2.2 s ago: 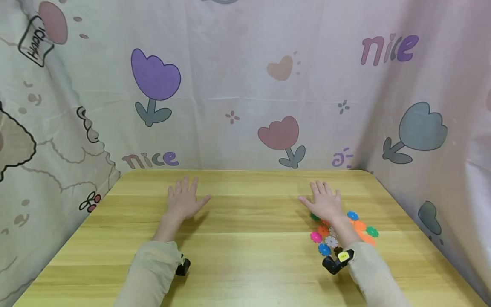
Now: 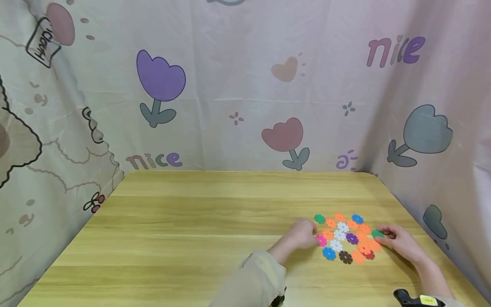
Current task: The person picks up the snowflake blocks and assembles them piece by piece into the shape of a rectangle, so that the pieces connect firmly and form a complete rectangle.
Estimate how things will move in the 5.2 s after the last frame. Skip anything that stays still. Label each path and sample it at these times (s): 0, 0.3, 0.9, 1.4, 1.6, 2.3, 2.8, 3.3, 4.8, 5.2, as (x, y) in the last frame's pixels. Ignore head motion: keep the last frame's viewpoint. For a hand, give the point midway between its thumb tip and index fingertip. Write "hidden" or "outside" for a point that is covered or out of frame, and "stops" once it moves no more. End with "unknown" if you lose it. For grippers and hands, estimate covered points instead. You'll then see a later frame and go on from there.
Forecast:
pink snowflake block: (321, 240) (322, 241) (323, 243) (322, 243) (321, 243) (309, 239) (281, 221) (244, 212) stops
green snowflake block: (377, 235) (378, 235) (377, 234) (377, 235) (377, 235) (371, 223) (338, 212) (292, 213) (255, 209) (252, 212)
left hand: (315, 241) (316, 244) (317, 248) (316, 249) (312, 247) (305, 240) (277, 221) (241, 212) stops
right hand: (375, 236) (375, 237) (375, 237) (375, 237) (375, 237) (367, 226) (334, 212) (286, 214) (250, 212) (249, 214)

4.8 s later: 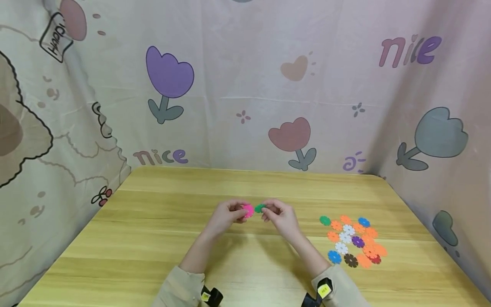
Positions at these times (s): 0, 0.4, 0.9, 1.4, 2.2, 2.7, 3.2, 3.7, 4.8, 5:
left hand: (244, 210) (244, 212) (242, 216) (243, 217) (248, 216) stops
right hand: (256, 211) (254, 214) (253, 218) (253, 219) (254, 218) (253, 219) (282, 212) (322, 211) (318, 220) (312, 218)

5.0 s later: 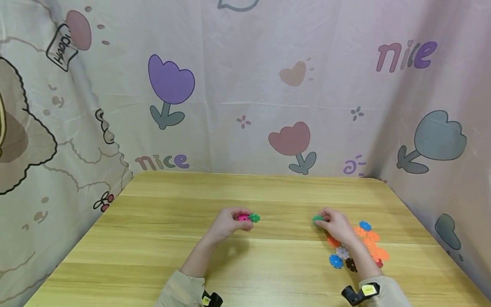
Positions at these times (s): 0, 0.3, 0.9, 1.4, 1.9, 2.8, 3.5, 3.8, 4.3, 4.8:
green snowflake block: (318, 219) (302, 220) (273, 215) (265, 216) (262, 218) (261, 219) (261, 217) (260, 217) (257, 219) (255, 218)
right hand: (313, 222) (297, 221) (266, 216) (259, 217) (257, 220) (254, 223) (257, 217) (258, 221) (258, 222) (287, 222)

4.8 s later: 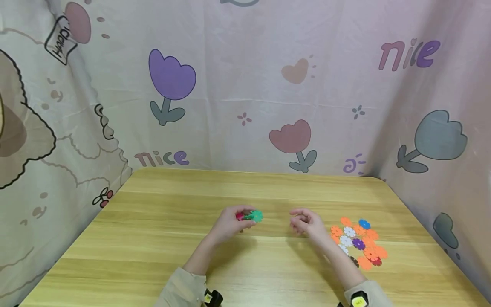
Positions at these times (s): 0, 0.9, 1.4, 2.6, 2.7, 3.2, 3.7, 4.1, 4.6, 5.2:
orange snowflake block: (336, 231) (336, 231) (336, 230) (310, 218) (304, 217) (282, 219) (272, 218) stops
right hand: (287, 219) (335, 224) (332, 231) (304, 219) (299, 219) (275, 220) (265, 220) (263, 220) stops

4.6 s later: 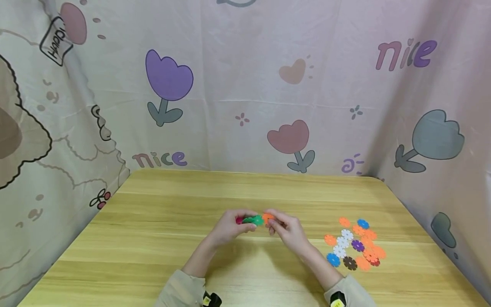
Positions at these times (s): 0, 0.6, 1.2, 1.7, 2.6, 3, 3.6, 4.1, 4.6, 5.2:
orange snowflake block: (330, 240) (330, 240) (330, 240) (330, 240) (330, 240) (330, 240) (330, 240) (331, 239) (324, 238) (296, 230)
right hand: (261, 220) (259, 224) (261, 226) (260, 231) (283, 225) (310, 226) (325, 237) (327, 243) (319, 238) (290, 232)

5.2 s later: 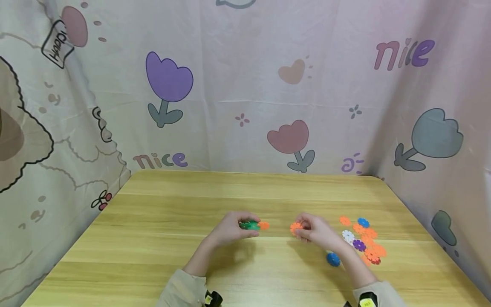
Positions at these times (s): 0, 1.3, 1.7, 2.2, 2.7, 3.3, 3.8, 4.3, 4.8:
green snowflake block: (245, 225) (244, 224) (244, 224) (244, 227) (245, 227) (245, 228) (245, 236) (245, 243) (243, 243)
orange snowflake block: (296, 229) (273, 223) (274, 224) (272, 226) (271, 226) (270, 227) stops
right hand: (290, 231) (267, 225) (267, 226) (265, 228) (265, 229) (264, 229) (262, 231) (263, 231) (298, 229)

